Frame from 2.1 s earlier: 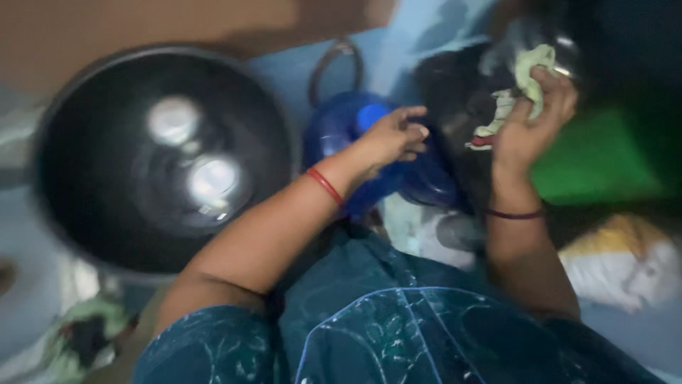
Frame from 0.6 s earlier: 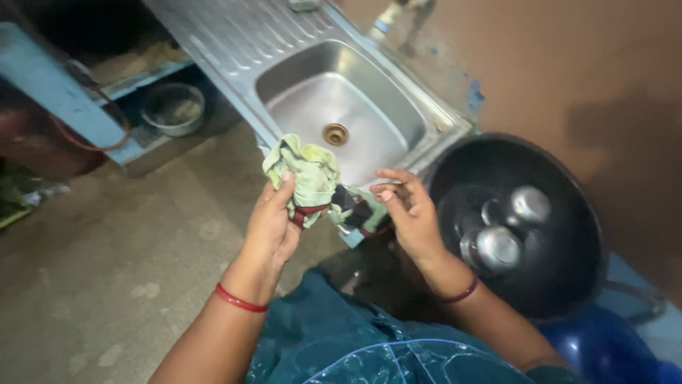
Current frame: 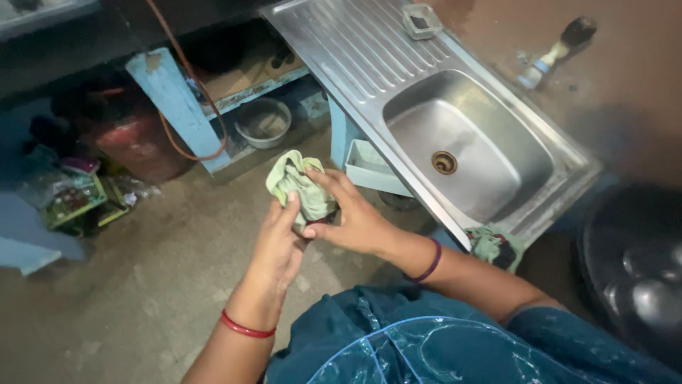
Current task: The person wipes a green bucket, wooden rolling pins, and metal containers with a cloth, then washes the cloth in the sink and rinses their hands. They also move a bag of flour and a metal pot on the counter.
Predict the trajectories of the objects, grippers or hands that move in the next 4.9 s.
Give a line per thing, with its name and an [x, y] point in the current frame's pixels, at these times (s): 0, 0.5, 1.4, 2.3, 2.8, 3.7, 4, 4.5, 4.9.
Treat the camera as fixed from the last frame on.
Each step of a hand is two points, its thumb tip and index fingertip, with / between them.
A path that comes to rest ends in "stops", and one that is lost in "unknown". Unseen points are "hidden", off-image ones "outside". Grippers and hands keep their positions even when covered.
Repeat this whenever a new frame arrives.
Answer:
light green cloth with maroon trim: [299, 187] [353, 90] [280, 8] outside outside outside [236, 23] [112, 21] outside
left hand: [291, 195]/[300, 179] [283, 122]/[294, 120] [236, 17]/[249, 23] outside [225, 28]/[227, 19] [247, 21]/[259, 25] [218, 6]/[237, 23] [114, 5]/[121, 25] outside
right hand: [308, 233]/[309, 172] [356, 99]/[364, 80] [280, 8]/[279, 3] outside outside outside outside [128, 20]/[117, 2] outside

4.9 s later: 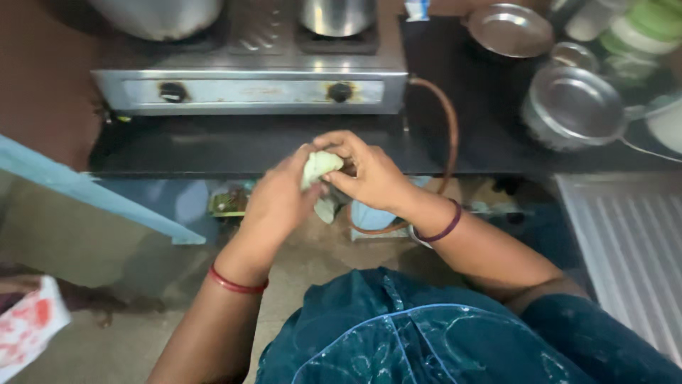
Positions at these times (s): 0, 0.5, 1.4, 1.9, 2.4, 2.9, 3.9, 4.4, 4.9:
small clear bag of green vegetables: [629, 70] [629, 70] [629, 70] [629, 70] [610, 82] [614, 67] outside outside hidden
right hand: [328, 177]/[320, 142] [309, 148]/[304, 112] [586, 76]/[588, 69] [673, 69]/[676, 66] [615, 86]/[617, 85] [638, 51]/[643, 53] outside outside [677, 17]/[678, 6]

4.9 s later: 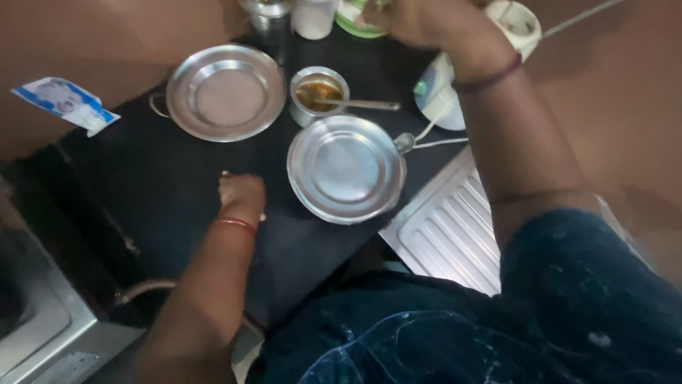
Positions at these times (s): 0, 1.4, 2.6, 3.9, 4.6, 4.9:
metal pot covered with a steel plate: [345, 169] [253, 197] [312, 156] [335, 111] stops
small metal curry pot with spoon: [319, 95] [317, 94] [337, 68] [339, 85] stops
blue and white plastic packet: [67, 105] [67, 105] [67, 105] [78, 103] [71, 96] [97, 30]
left hand: [259, 215]/[248, 193] [210, 226]/[202, 223] [277, 184]/[274, 183] [57, 92]/[40, 79] [53, 98]/[19, 62] [73, 43]/[52, 10]
right hand: [375, 42]/[369, 23] [336, 106]/[333, 109] [357, 66]/[360, 78] [399, 112]/[397, 113] [404, 122]/[400, 122] [399, 128]/[397, 125]

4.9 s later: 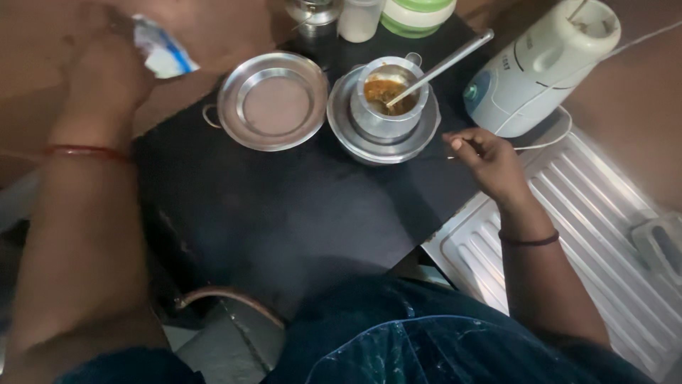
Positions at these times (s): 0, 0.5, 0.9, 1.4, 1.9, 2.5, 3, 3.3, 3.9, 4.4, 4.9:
blue and white plastic packet: [163, 49] [267, 81] [269, 81] hidden hidden hidden hidden hidden hidden hidden hidden
left hand: [142, 62]/[125, 32] [247, 76]/[229, 49] [245, 80]/[254, 61] [478, 224]/[493, 209] outside outside outside outside outside outside outside
right hand: [453, 142]/[450, 138] [469, 166]/[464, 162] [503, 206]/[495, 197] outside outside outside outside outside outside outside outside

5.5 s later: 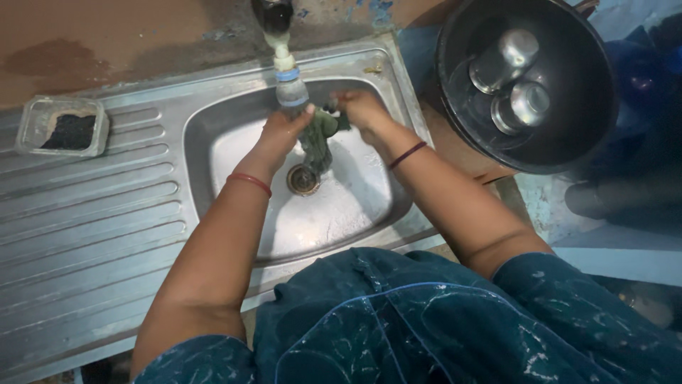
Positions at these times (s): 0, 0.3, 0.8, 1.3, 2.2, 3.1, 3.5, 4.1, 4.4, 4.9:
green rag with black patch: [319, 137] [300, 143] [292, 145] [318, 130] [298, 149] [315, 157] [297, 144] [303, 139] [316, 140] [332, 171]
left hand: [311, 112]/[310, 120] [303, 132]/[300, 123] [272, 157]/[277, 158] [310, 122]/[315, 122] [312, 178]/[306, 152] [310, 126]/[314, 126] [301, 127]/[306, 135] outside [291, 14]/outside [313, 146]/[328, 128]
right hand: [333, 95]/[327, 96] [311, 110]/[301, 128] [300, 114]/[303, 116] [315, 148]/[324, 117] [303, 131]/[289, 126] [321, 130]/[322, 118] [298, 120]/[290, 121] [300, 121]/[294, 124] [324, 118]/[311, 122] [343, 161]/[326, 172]

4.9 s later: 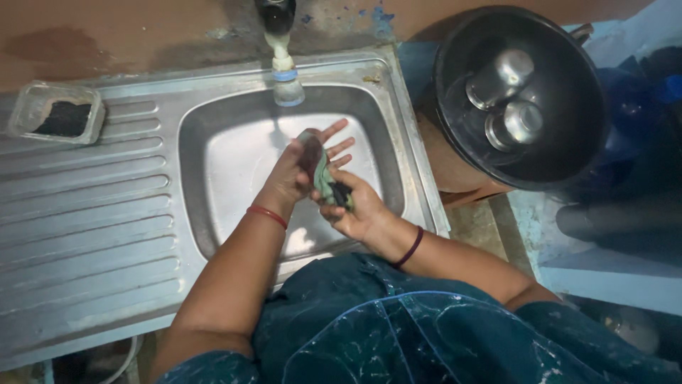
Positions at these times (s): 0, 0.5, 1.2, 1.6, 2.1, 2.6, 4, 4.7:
green rag with black patch: [323, 173] [349, 176] [345, 170] [348, 151] [337, 183] [331, 203] [277, 196] [275, 194]
left hand: [306, 146]/[322, 130] [364, 138]/[371, 137] [321, 131]/[328, 137] [335, 140]/[323, 126] [333, 153]/[339, 129] [353, 160]/[350, 159] [252, 163]/[262, 158] [247, 170]/[260, 167]
right hand: [335, 164]/[317, 173] [335, 190]/[340, 188] [345, 186]/[347, 151] [343, 167]/[345, 146] [328, 184]/[322, 190] [322, 217]/[310, 210] [278, 203]/[278, 197] [278, 202]/[277, 190]

